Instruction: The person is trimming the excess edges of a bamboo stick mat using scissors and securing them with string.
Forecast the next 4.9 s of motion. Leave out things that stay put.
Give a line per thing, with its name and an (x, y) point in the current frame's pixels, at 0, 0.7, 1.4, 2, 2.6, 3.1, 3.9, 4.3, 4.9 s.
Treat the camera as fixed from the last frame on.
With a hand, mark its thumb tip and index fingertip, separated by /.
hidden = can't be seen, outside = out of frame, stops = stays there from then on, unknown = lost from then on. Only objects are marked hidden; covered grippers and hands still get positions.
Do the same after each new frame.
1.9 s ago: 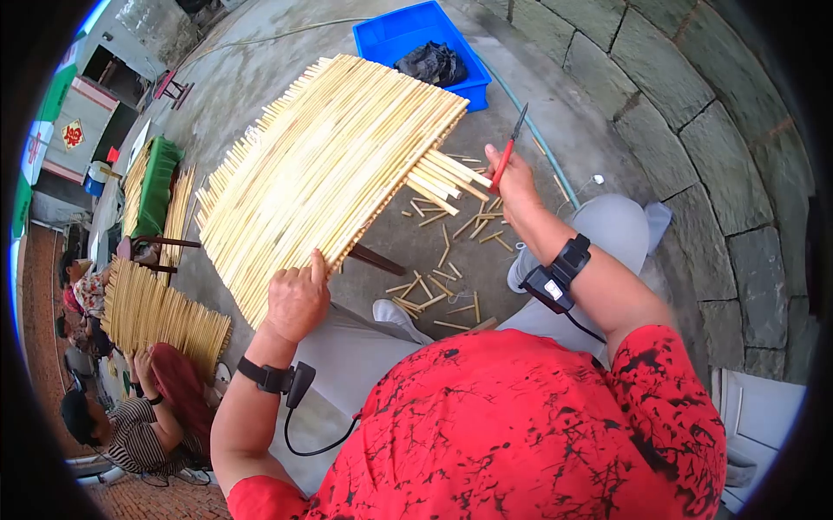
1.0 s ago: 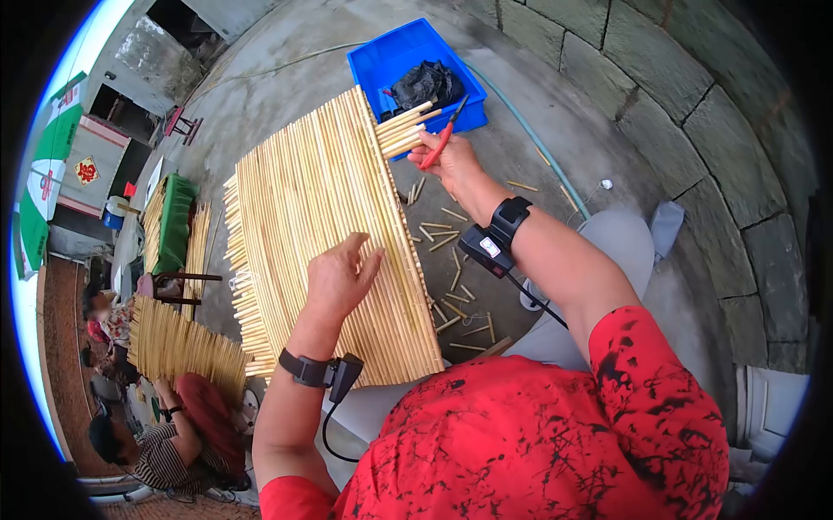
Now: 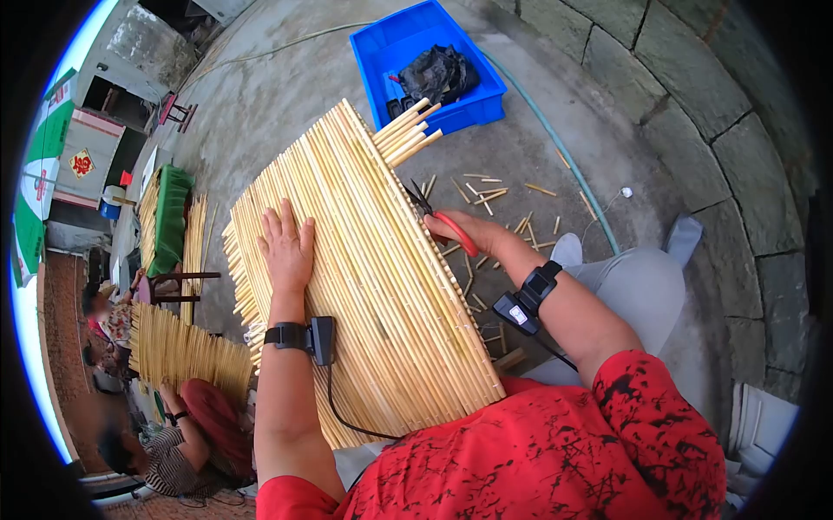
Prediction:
red-handled scissors: (436, 216) (409, 185) (407, 184) (408, 184) (408, 177) (399, 177) stops
right hand: (422, 217)/(428, 236) (382, 186)/(391, 206) (384, 188)/(407, 214) (383, 184)/(404, 213) (379, 180)/(391, 201) (377, 183)/(393, 204) (375, 175)/(389, 198) (374, 173)/(391, 201) (375, 182)/(396, 208)

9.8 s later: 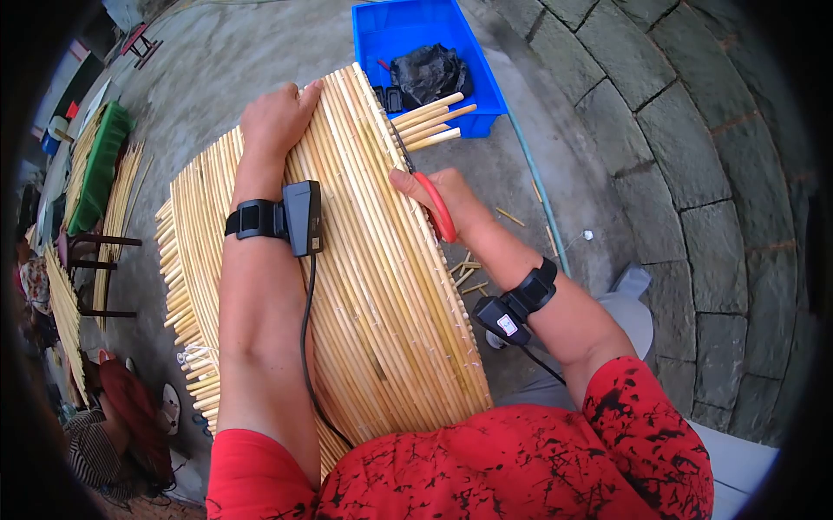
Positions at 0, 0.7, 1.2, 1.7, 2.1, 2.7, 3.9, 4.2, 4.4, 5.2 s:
bamboo stick mat: (327, 264) (327, 265) (327, 265) (328, 267) (327, 265) (328, 264) (336, 298) (340, 295) (350, 292) (431, 347)
red-handled scissors: (416, 174) (413, 169) (412, 164) (410, 157) (410, 160) (413, 158) (525, 227) (525, 219) (546, 227) (474, 188)
left hand: (318, 84)/(294, 102) (318, 84)/(294, 103) (317, 83)/(294, 102) (318, 85)/(295, 103) (318, 83)/(294, 102) (318, 82)/(294, 101) (330, 107)/(308, 121) (339, 106)/(315, 116) (329, 106)/(316, 81) (476, 153)/(477, 190)
right hand: (390, 174)/(398, 204) (388, 166)/(395, 200) (386, 166)/(395, 200) (382, 148)/(375, 180) (384, 159)/(389, 186) (383, 164)/(393, 188) (538, 247)/(544, 235) (533, 245)/(545, 227) (549, 243)/(569, 225) (575, 297)/(640, 255)

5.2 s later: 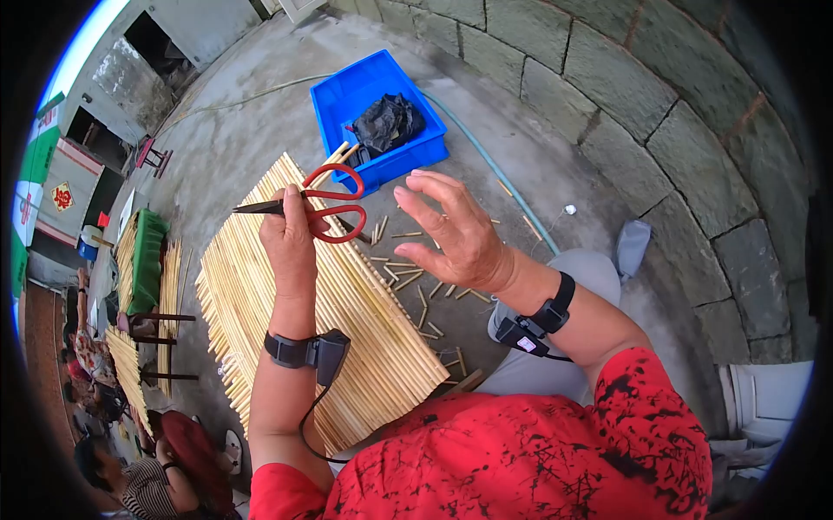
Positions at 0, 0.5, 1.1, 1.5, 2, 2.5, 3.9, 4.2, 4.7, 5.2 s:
red-handled scissors: (306, 205) (341, 242) (390, 286) (394, 311) (412, 328) (413, 332) (418, 318) (437, 334) (415, 318) (427, 253)
left hand: (293, 188)/(314, 205) (326, 221)/(344, 242) (409, 271)/(410, 296) (425, 292)/(431, 303) (447, 320)/(447, 324) (431, 314)/(448, 321) (395, 289)/(427, 321) (421, 313)/(435, 338) (416, 300)/(422, 321) (342, 253)/(337, 204)
right hand: (408, 249)/(402, 194) (422, 249)/(418, 195) (415, 287)/(407, 226) (419, 312)/(399, 269) (434, 333)/(419, 285) (450, 359)/(422, 291) (469, 331)/(436, 248) (478, 192)/(471, 169) (447, 337)/(429, 337) (433, 299)/(417, 288)

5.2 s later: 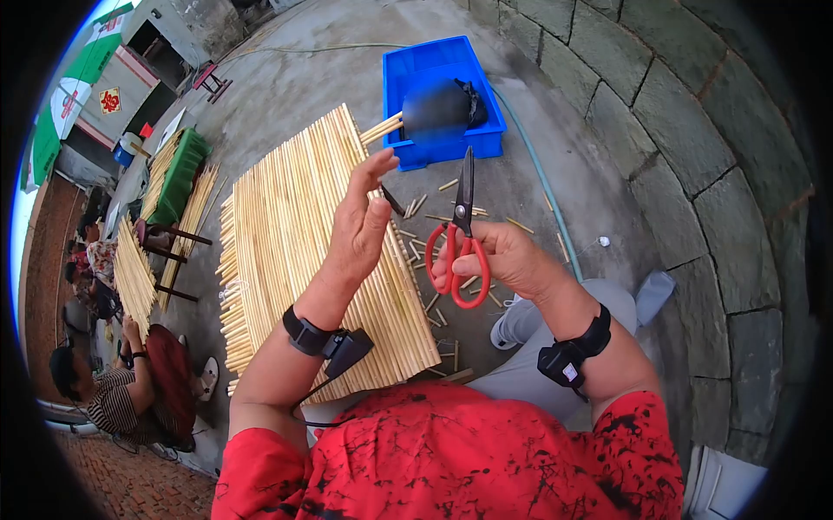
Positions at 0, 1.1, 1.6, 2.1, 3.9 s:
bamboo stick mat: (312, 253) hidden hidden hidden (333, 253)
red-handled scissors: (461, 227) (460, 235) (433, 196) (377, 158) (377, 157)
right hand: (454, 273)/(441, 259) (451, 255)/(475, 244) (413, 198)/(431, 215) (358, 150)/(364, 177) (360, 155)/(371, 179)

